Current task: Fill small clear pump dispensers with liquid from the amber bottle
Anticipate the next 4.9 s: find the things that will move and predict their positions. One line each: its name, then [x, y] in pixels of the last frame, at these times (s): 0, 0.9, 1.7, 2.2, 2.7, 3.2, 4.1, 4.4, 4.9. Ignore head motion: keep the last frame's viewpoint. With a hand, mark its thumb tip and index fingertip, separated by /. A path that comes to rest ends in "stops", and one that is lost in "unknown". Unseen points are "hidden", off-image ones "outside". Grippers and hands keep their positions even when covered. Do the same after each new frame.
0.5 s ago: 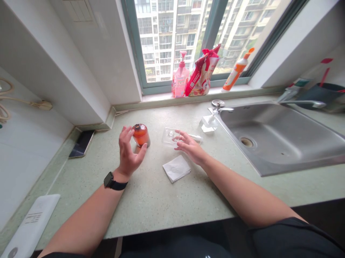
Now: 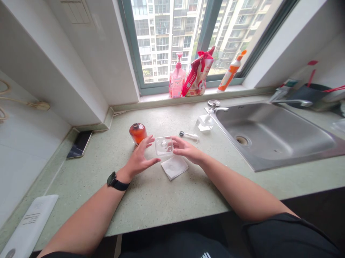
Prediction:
clear square dispenser bottle: [164, 147] [162, 147] [162, 147] [160, 149] [158, 151] [158, 152] [159, 157] [159, 162] [155, 166]
white pump head with tube: [191, 136] [192, 135] [185, 138] [182, 139] [177, 143] [171, 147] [170, 152] [170, 155] [168, 160]
left hand: [160, 161]/[153, 135] [160, 158]/[155, 142] [161, 160]/[155, 142] [161, 159]/[156, 143] [162, 161]/[158, 143] [162, 162]/[158, 144] [159, 160]/[157, 146] [158, 157]/[159, 150] [155, 154]/[159, 153]
right hand: [171, 153]/[164, 140] [193, 139]/[193, 133] [186, 141]/[184, 138] [184, 142]/[184, 138] [180, 146]/[178, 140] [171, 151]/[169, 141] [173, 155]/[168, 149] [173, 158]/[168, 153] [172, 162]/[166, 160]

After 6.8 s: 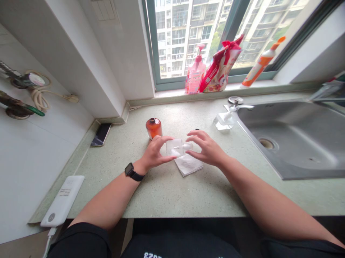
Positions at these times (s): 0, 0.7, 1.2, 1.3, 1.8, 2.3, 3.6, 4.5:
clear square dispenser bottle: [174, 148] [174, 150] [174, 146] [172, 144] [171, 151] [125, 122] [120, 127] [124, 129]
white pump head with tube: [187, 147] [186, 147] [187, 142] [185, 140] [184, 149] [133, 114] [120, 121] [121, 122]
clear square dispenser bottle: [225, 122] [225, 122] [225, 122] [225, 122] [225, 122] [225, 122] [225, 122] [205, 125]
white pump head with tube: [230, 112] [230, 112] [230, 112] [230, 112] [230, 112] [230, 112] [230, 112] [212, 115]
left hand: [176, 158]/[174, 139] [177, 158]/[177, 143] [176, 156]/[172, 138] [175, 155]/[170, 136] [177, 161]/[177, 140] [138, 126]/[118, 118] [125, 125]/[115, 119] [168, 147]/[167, 148]
right hand: [186, 150]/[186, 145] [184, 146]/[186, 152] [192, 137]/[188, 140] [188, 143]/[186, 137] [184, 152]/[182, 147] [191, 145]/[187, 136] [242, 114]/[259, 105] [204, 130]/[214, 115]

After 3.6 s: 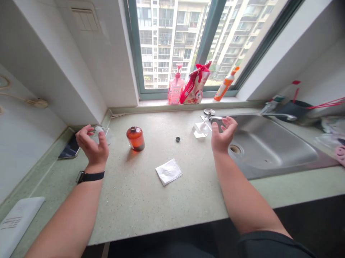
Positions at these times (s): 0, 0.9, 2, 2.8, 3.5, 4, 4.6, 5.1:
clear square dispenser bottle: [201, 130] [183, 133] [154, 155] [156, 156] stops
white pump head with tube: [205, 120] [189, 125] [155, 149] stops
left hand: [103, 134]/[92, 127] [149, 156]/[148, 157] [158, 165]/[153, 148] stops
right hand: [213, 124]/[225, 117] [182, 139]/[191, 124] [164, 156]/[167, 156] [155, 154]/[158, 151] [155, 157]/[154, 150] [156, 155]/[156, 150] [155, 157]/[155, 150] [156, 154]/[157, 149]

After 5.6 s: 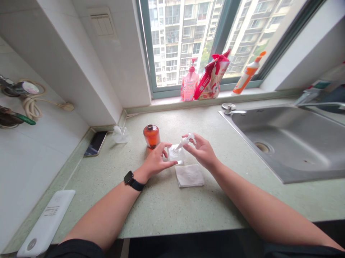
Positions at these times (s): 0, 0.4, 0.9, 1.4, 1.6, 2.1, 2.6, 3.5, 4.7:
white pump head with tube: [186, 141] [192, 140] [194, 144] [196, 143] [197, 144] [217, 129] [209, 137] stops
left hand: [178, 163]/[172, 147] [178, 163]/[172, 148] [178, 163]/[172, 147] [177, 164]/[172, 147] [177, 164]/[172, 147] [177, 164]/[172, 147] [175, 163]/[171, 145] [174, 164]/[170, 149] [157, 143]/[148, 130]
right hand: [182, 146]/[182, 140] [188, 143]/[188, 138] [193, 148]/[192, 143] [195, 147]/[194, 144] [195, 147]/[194, 145] [213, 132]/[213, 129] [209, 140]/[208, 136] [215, 129]/[212, 124] [182, 163]/[179, 148]

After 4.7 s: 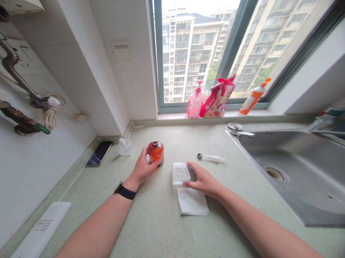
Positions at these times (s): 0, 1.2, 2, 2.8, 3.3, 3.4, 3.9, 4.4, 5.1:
amber bottle: [156, 153] [168, 165] [164, 159] [169, 161] [168, 158] [166, 154] [167, 152] [171, 154] [175, 157]
clear square dispenser bottle: [181, 173] [198, 149] [188, 134] [195, 136] [191, 143] [191, 143] [191, 145] [192, 147] [197, 148]
left hand: [160, 160]/[152, 145] [172, 175]/[167, 154] [169, 168]/[160, 150] [171, 170]/[170, 154] [170, 168]/[170, 153] [168, 163]/[168, 148] [170, 163]/[168, 146] [174, 165]/[171, 147] [179, 168]/[174, 147]
right hand: [184, 184]/[182, 166] [197, 161]/[204, 144] [188, 146]/[193, 128] [197, 147]/[198, 129] [194, 153]/[194, 136] [194, 154]/[193, 137] [194, 156]/[192, 138] [195, 158]/[190, 140] [199, 158]/[190, 140]

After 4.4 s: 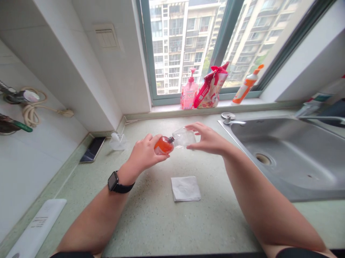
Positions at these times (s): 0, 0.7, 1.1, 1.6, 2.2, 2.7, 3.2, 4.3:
amber bottle: [163, 146] [167, 148] [168, 148] [170, 149] stops
clear square dispenser bottle: [184, 138] [189, 138] [190, 137] stops
left hand: [167, 156]/[163, 139] [172, 159]/[167, 139] [174, 159]/[168, 139] [176, 160]/[169, 140] [176, 159]/[169, 140] [176, 160]/[169, 143] [176, 160]/[169, 144] [175, 161]/[168, 146]
right hand: [187, 148]/[182, 131] [191, 148]/[183, 131] [193, 147]/[184, 128] stops

